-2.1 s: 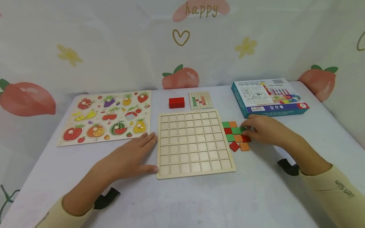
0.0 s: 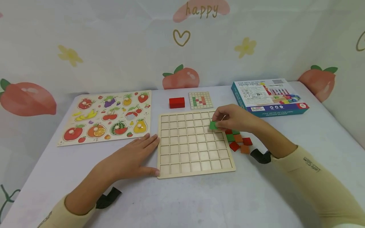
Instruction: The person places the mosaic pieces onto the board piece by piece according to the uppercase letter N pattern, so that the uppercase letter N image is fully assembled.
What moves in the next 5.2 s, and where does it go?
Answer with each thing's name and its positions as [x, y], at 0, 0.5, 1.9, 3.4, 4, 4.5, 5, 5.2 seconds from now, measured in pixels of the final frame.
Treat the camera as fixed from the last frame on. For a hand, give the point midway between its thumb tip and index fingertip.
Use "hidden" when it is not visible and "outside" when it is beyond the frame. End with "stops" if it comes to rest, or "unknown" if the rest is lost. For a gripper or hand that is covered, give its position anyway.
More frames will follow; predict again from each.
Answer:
green square mosaic tile: [214, 126] [203, 127] [173, 131] stops
right hand: [214, 124] [203, 126] [173, 129] [195, 129] [226, 125] [227, 127] stops

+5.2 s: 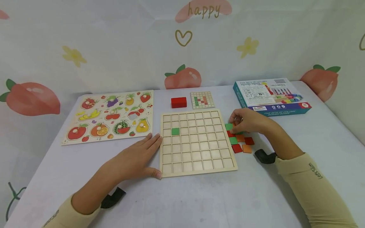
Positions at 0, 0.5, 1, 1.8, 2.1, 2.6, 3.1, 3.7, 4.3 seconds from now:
green square mosaic tile: [229, 127] [229, 128] [229, 128] [228, 127] [223, 127] [216, 128] [208, 130] [200, 132] [188, 136]
right hand: [229, 128] [230, 130] [229, 128] [226, 125] [222, 125] [215, 127] [207, 128] [199, 131] [187, 134]

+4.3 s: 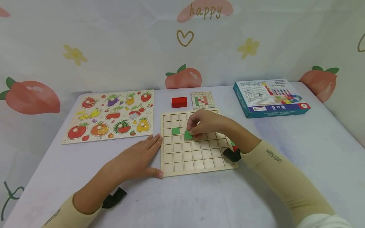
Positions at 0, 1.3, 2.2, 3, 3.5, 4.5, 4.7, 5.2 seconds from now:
green square mosaic tile: [188, 136] [176, 139] stops
green square mosaic tile: hidden [236, 129] hidden [239, 129] [237, 128] [225, 128] [221, 130] [208, 135]
right hand: [188, 134] [180, 137] [228, 130] [239, 131] [238, 127] [226, 127] [221, 128] [208, 133]

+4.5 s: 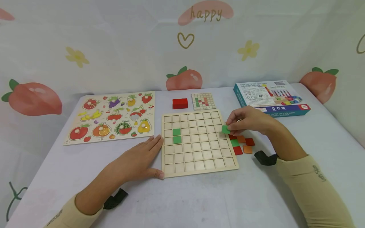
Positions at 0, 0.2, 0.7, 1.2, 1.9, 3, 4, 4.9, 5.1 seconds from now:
green square mosaic tile: [226, 129] [221, 131] [209, 136] [196, 139] [183, 143] [178, 148] stops
right hand: [226, 128] [222, 129] [209, 134] [197, 137] [183, 141] [179, 146] [231, 143] [235, 139] [236, 140]

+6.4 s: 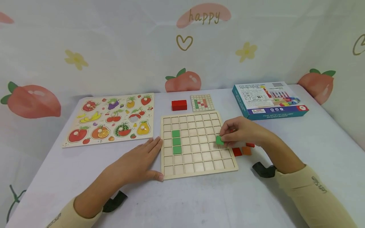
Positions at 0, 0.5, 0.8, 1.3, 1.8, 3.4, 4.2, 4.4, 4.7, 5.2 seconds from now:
green square mosaic tile: [220, 140] [205, 147] [197, 148] [185, 154] [178, 158] stops
right hand: [220, 139] [206, 145] [198, 148] [185, 153] [177, 158] [229, 134] [229, 135] [230, 135] [230, 133] [227, 131]

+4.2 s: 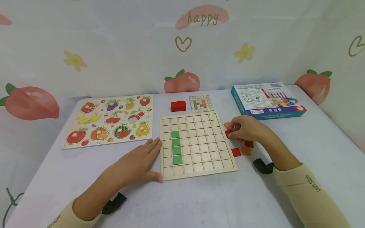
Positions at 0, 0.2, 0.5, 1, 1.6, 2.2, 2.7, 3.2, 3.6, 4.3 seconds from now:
red square mosaic tile: [229, 134] [229, 133] [229, 134] [227, 132] [208, 132] [190, 139] [185, 140] stops
right hand: [228, 135] [229, 135] [229, 134] [226, 131] [207, 132] [189, 138] [184, 140] [182, 141] [183, 141] [214, 141]

